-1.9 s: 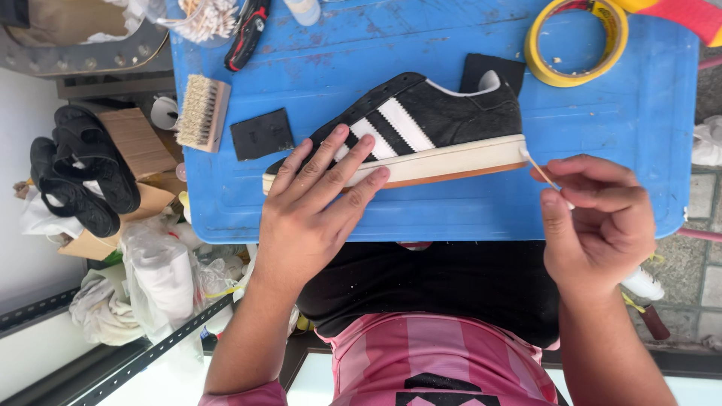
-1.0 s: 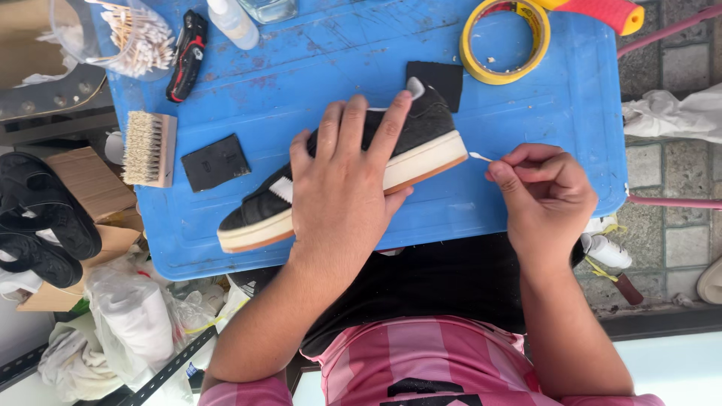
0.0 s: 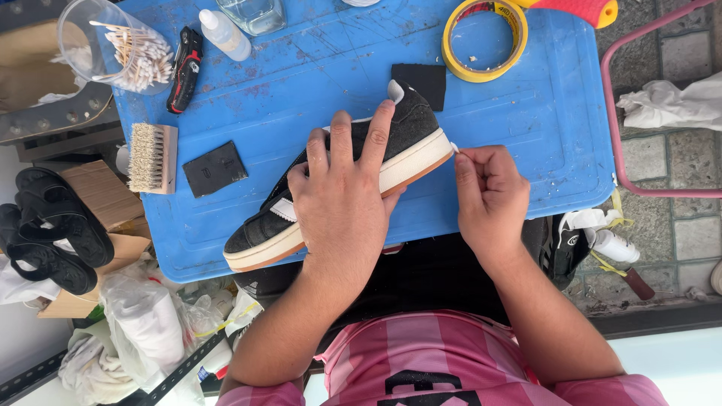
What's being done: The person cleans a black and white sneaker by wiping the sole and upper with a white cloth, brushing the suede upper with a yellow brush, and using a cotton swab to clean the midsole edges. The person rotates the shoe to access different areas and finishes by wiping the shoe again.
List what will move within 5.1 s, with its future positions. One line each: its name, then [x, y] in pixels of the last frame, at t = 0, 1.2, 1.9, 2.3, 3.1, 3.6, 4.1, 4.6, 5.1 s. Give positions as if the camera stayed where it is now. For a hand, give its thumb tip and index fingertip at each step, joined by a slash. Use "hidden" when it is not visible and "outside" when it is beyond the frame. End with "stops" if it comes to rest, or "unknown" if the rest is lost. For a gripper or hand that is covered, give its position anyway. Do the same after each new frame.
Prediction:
black sneaker with white stripes: [344, 183] [330, 178] [320, 177] [326, 183] [317, 196] [300, 190] [305, 204] [329, 223] [335, 228]
cotton swab: [456, 150] [451, 154] [414, 151] [412, 155] [345, 204] [278, 241] hidden hidden hidden
left hand: [401, 193]/[387, 103] [349, 224]/[348, 160] [286, 245]/[222, 206] [287, 249]/[230, 213] [268, 248]/[230, 226] [264, 254]/[226, 231] [286, 281]/[219, 223] [290, 300]/[226, 226] [224, 239]/[239, 202]
right hand: [462, 161]/[464, 165] [458, 168]/[460, 161] [436, 146]/[424, 137] [430, 159]/[424, 149] [368, 209]/[357, 200] [299, 246]/[279, 240] [427, 190]/[424, 167] [469, 186]/[461, 142] [428, 231]/[443, 182]

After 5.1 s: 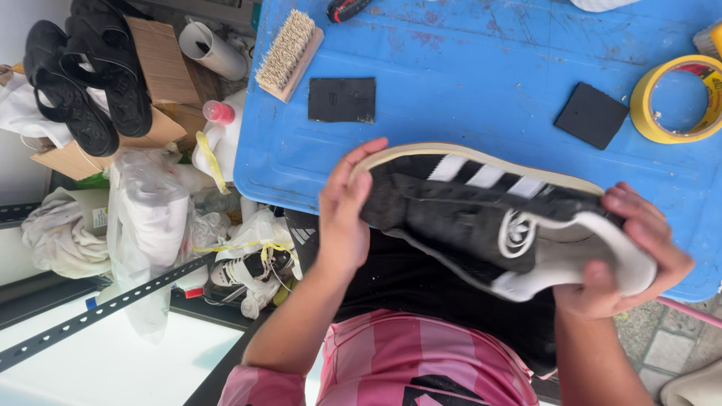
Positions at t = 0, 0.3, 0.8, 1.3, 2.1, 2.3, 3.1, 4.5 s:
black sneaker with white stripes: [496, 217] [496, 197] [513, 214] [463, 208] [491, 203] [489, 202] [477, 206] [476, 224]
left hand: [358, 175]/[377, 144] [337, 174]/[367, 161] [455, 203]/[464, 169] [628, 197]/[569, 179] [407, 196]/[446, 142] [402, 192]/[446, 143] [334, 109]/[349, 113] [456, 170]/[454, 160]
right hand: [602, 261]/[638, 221] [599, 237]/[638, 156] [568, 235]/[665, 180] [545, 226]/[640, 176] [586, 191]/[593, 152] [576, 187]/[580, 152] [535, 190]/[527, 156] [473, 216]/[477, 178]

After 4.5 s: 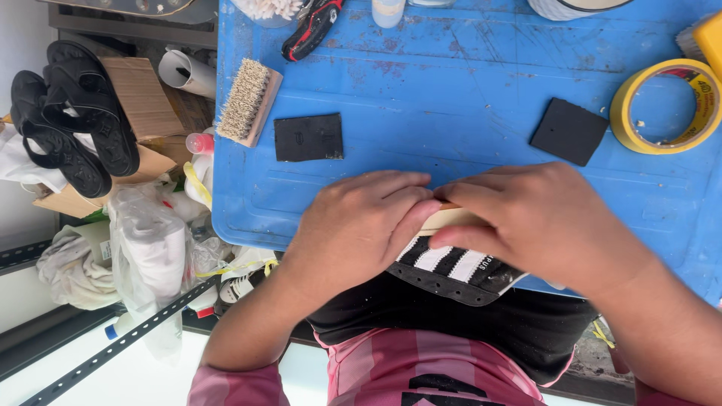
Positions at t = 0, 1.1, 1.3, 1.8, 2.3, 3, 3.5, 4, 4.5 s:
black sneaker with white stripes: [451, 254] [455, 233] [444, 234] [426, 209] [430, 217] [441, 195] [479, 172] [527, 158] [470, 258]
left hand: [423, 204]/[421, 191] [355, 158]/[387, 153] [364, 156]/[380, 152] [323, 219]/[326, 175] [320, 251]/[313, 195] [353, 235]/[340, 144] [325, 190]/[285, 119] [277, 150]/[302, 152] [368, 181]/[369, 146]
right hand: [449, 243]/[451, 201] [546, 221]/[533, 172] [456, 287]/[467, 184] [446, 251]/[455, 162] [455, 265]/[463, 180] [508, 205]/[497, 133] [579, 199]/[614, 114] [656, 177]/[649, 117] [529, 337]/[533, 278]

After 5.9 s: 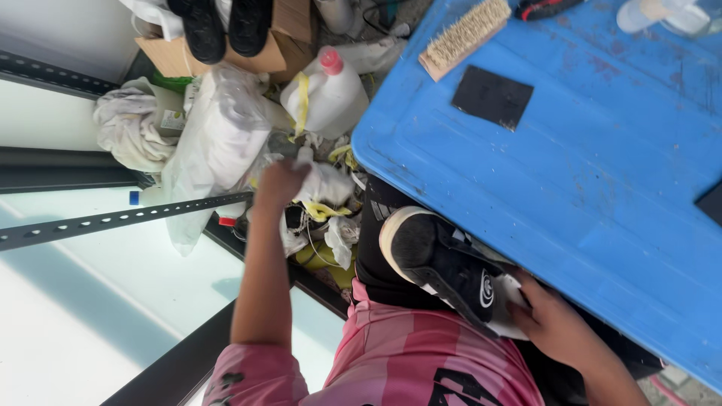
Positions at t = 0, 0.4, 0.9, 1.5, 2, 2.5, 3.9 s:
black sneaker with white stripes: [457, 268] [474, 294] [501, 282] [472, 267] [472, 262] [482, 267] [466, 273]
white cloth: [322, 183] [398, 195] [488, 157] [488, 160] [479, 151] [483, 182] [490, 180]
left hand: [313, 168]/[298, 165] [417, 310]/[420, 276] [473, 279]/[464, 203] [490, 258]/[513, 240] [513, 202]/[523, 181] [492, 271]/[499, 256] [504, 235]/[503, 217]
right hand: [510, 307]/[511, 267] [487, 302]/[482, 281] [541, 312]/[558, 269] [439, 288]/[479, 203] [442, 290]/[481, 210] [447, 288]/[485, 206] [433, 302]/[475, 225]

